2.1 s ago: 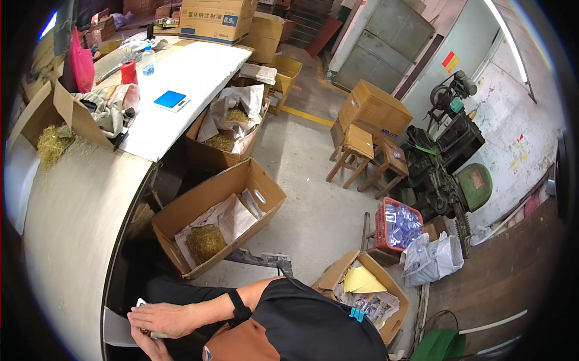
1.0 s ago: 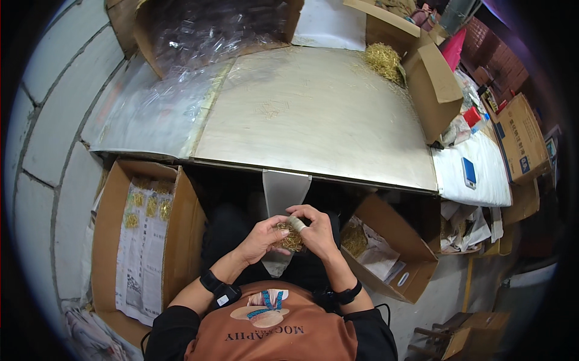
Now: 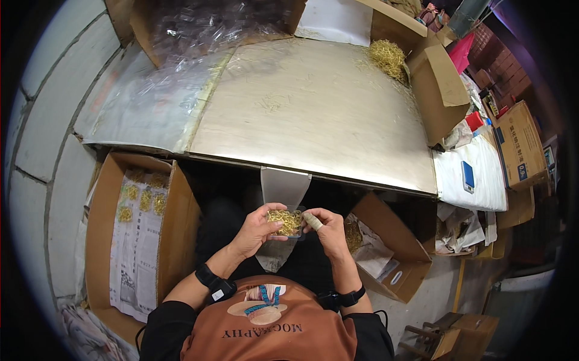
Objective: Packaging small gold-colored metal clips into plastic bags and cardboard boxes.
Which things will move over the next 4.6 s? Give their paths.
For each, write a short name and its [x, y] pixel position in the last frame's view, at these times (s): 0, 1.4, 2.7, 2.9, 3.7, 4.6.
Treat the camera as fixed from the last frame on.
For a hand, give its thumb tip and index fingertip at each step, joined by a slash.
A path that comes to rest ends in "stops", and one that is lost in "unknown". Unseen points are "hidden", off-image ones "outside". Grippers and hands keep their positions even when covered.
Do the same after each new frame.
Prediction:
clear plastic case of gold clips: [285, 223] [276, 221] [274, 213] [272, 216] [275, 219] [275, 214]
left hand: [281, 221]/[286, 208] [269, 204]/[284, 207] [262, 200]/[272, 199] [263, 206]/[271, 203] [247, 197]/[278, 201] [245, 193]/[276, 196]
right hand: [306, 214]/[303, 214] [290, 226]/[287, 210] [272, 235]/[269, 211] [271, 234]/[271, 216] [270, 244]/[272, 212] [287, 191]/[286, 168]

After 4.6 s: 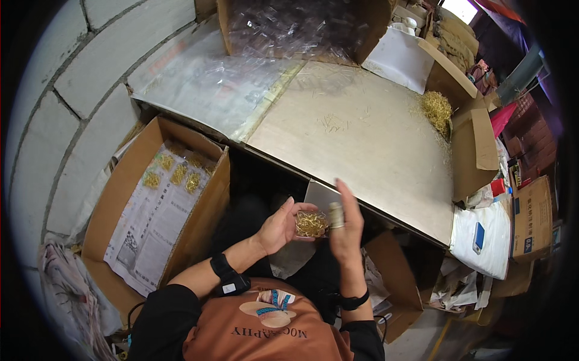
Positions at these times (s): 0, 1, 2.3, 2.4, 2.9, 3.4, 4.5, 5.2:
clear plastic case of gold clips: [310, 224] [193, 212] hidden hidden hidden hidden hidden hidden
clear plastic case of gold clips: hidden hidden hidden hidden [309, 63] [282, 172] [299, 243] [298, 235]
bunch of small gold clips: [334, 124] [334, 124] [334, 124] [334, 124] [334, 124] [325, 150] [298, 241] hidden
left hand: [289, 198]/[316, 208] [182, 208]/[183, 209] [324, 84]/[321, 75] [322, 82]/[318, 75] [310, 63]/[309, 62] [281, 160]/[283, 155] [296, 222]/[308, 235] [304, 211]/[310, 229]
right hand: [330, 207]/[335, 185] [366, 210]/[362, 204] [412, 139]/[421, 134] [411, 135]/[418, 131] [357, 118]/[364, 106] [336, 145]/[336, 134] [330, 251]/[325, 238] [298, 243]/[315, 218]

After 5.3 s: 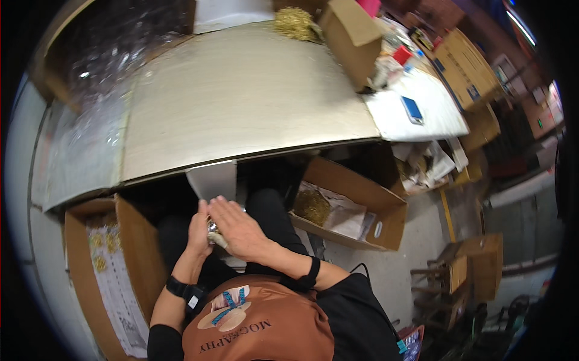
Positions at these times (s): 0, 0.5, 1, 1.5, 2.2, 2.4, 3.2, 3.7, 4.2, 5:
clear plastic case of gold clips: [215, 226] [228, 216] [226, 224] [220, 221] [213, 208] [213, 212] [189, 235] [201, 233] [211, 230] [237, 223]
left hand: [202, 200]/[222, 206] [221, 204]/[228, 203] [215, 206]/[228, 205] [209, 206]/[222, 204] [216, 227]/[205, 195] [213, 227]/[209, 200] [177, 226]/[189, 225] [172, 213]/[185, 214] [199, 216]/[210, 218] [220, 207]/[234, 207]
right hand: [216, 235]/[213, 206] [250, 203]/[245, 189] [223, 224]/[217, 192] [224, 229]/[214, 201] [248, 211]/[244, 199] [232, 222]/[222, 199] [227, 47]/[227, 43] [220, 51]/[215, 42] [238, 108]/[227, 88] [250, 205]/[236, 192]

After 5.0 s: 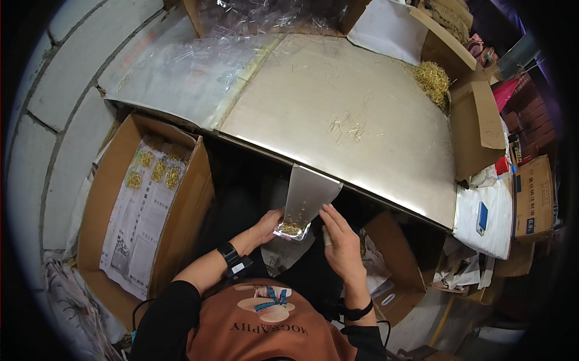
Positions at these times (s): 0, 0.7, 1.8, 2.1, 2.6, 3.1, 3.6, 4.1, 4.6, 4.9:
clear plastic case of gold clips: [291, 229] [280, 234] [229, 200] [163, 178] [174, 205] [163, 203] stops
clear plastic case of gold clips: hidden hidden hidden hidden hidden hidden [343, 43] [325, 46] [311, 55] [292, 51]
bunch of small gold clips: [347, 129] [347, 129] [347, 129] [347, 129] [347, 129] [347, 129] [347, 129] [347, 129] [347, 129] [355, 116]
left hand: [287, 207]/[298, 215] [282, 211]/[293, 225] [205, 177]/[226, 182] [148, 169]/[162, 167] [165, 205]/[166, 203] [153, 158]/[155, 147] [291, 61]/[299, 57] [321, 52]/[323, 47] [301, 56]/[301, 53] [285, 58]/[286, 51]
right hand: [326, 229]/[323, 212] [289, 248]/[289, 227] [278, 221]/[273, 200] [293, 215]/[289, 194] [322, 209]/[318, 189] [400, 144]/[398, 134] [400, 65]/[409, 66] [358, 47]/[362, 38] [350, 96]/[348, 80] [361, 94]/[362, 82]

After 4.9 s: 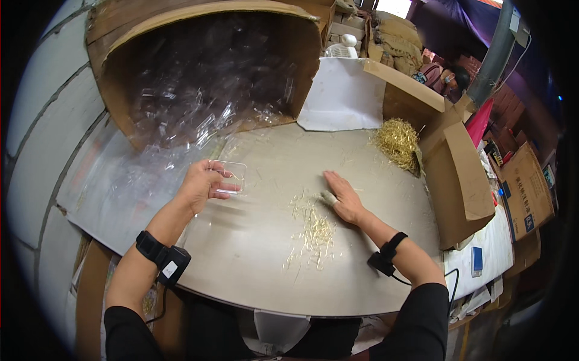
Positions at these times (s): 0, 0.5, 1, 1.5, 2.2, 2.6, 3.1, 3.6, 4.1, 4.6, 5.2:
clear plastic case of gold clips: [226, 177] [225, 336] [276, 342] [271, 342] [257, 342] [254, 331] [262, 338] [267, 339] [275, 339] [257, 360] [247, 353]
bunch of small gold clips: [314, 230] [297, 273] [281, 317] [271, 342] hidden hidden hidden hidden hidden hidden hidden
left hand: [224, 180]/[225, 167] [214, 307]/[230, 313] [263, 321]/[282, 325] [260, 321]/[275, 327] [247, 326]/[253, 324] [251, 325]/[259, 326] [258, 323]/[267, 327] [260, 322]/[270, 325] [268, 323]/[281, 328] [256, 339]/[266, 341] [245, 337]/[252, 337]
right hand: [319, 194]/[319, 175] [309, 247]/[304, 227] [272, 313]/[266, 295] [309, 352]/[302, 343] [400, 197]/[412, 188] [327, 155]/[337, 141] [259, 233]/[248, 212] [300, 256]/[305, 233] [289, 349]/[280, 339] outside/[273, 350] [293, 333]/[279, 319]

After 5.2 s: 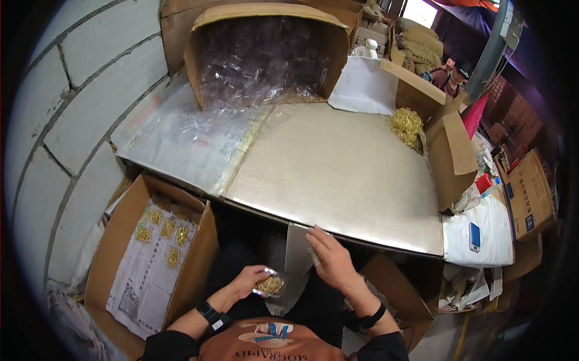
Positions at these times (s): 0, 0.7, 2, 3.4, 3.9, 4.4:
clear plastic case of gold clips: [269, 285] hidden [264, 272] [283, 286] [290, 274] [291, 277]
left hand: [268, 271]/[274, 274] [254, 263]/[261, 266] [259, 258]/[269, 262] [280, 270]/[289, 277] [282, 282]/[297, 259] [286, 277]/[296, 263]
right hand: [317, 254]/[309, 235] [303, 126]/[300, 121] [306, 191]/[305, 172] [309, 296]/[313, 278] [291, 286]/[294, 265] [296, 288]/[297, 263]

